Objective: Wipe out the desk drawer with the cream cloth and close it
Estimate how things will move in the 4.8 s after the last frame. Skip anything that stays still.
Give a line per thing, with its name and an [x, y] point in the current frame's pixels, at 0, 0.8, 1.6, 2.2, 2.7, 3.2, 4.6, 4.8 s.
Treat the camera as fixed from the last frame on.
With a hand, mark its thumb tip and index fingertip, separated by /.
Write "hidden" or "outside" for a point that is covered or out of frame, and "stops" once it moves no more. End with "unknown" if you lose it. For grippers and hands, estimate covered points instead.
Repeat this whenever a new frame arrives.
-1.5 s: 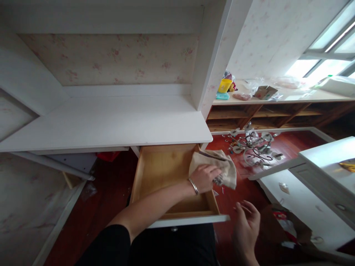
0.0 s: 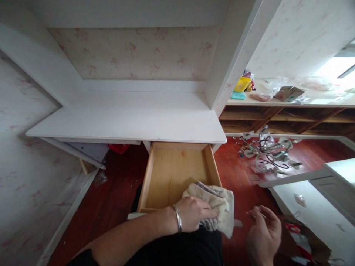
cream patterned cloth: [214, 205] [140, 174] [152, 153] [138, 207] [202, 215] [187, 213] [133, 205] [141, 198]
wooden drawer with white front: [180, 181] [180, 181] [180, 181] [180, 181] [180, 181] [180, 181] [176, 152] [173, 148]
left hand: [201, 220]/[217, 217] [130, 191]/[147, 188] [147, 158]/[158, 156] [132, 231]/[151, 210] [231, 238]/[234, 219] [207, 233]/[215, 220] [129, 200]/[130, 197] [135, 190]/[139, 186]
right hand: [254, 208]/[260, 207] [231, 200]/[234, 199] [223, 201]/[222, 201] [227, 198]/[226, 197] [243, 198]/[242, 198] [250, 210]/[249, 209] [186, 150]/[190, 136] [185, 143]/[189, 130]

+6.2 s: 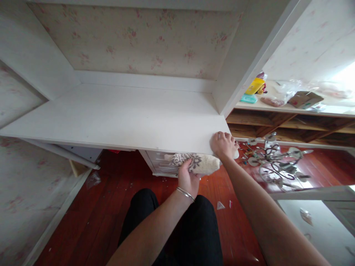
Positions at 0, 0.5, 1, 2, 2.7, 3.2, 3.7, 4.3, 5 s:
cream patterned cloth: [195, 163] [209, 169] [169, 166] [209, 168] [167, 164] [182, 161] [173, 162] [166, 164] [204, 164]
left hand: [191, 159]/[192, 157] [204, 164]/[208, 163] [169, 163]/[169, 161] [206, 165]/[208, 164] [167, 161]/[163, 158] [184, 160]/[180, 155] unknown

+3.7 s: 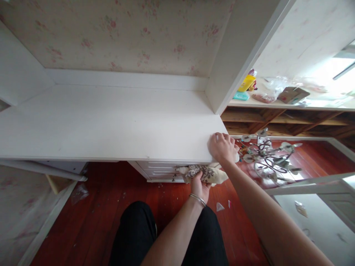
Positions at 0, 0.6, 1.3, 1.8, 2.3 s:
cream patterned cloth: [168, 173] [159, 174] [203, 174] [179, 177] [124, 176]

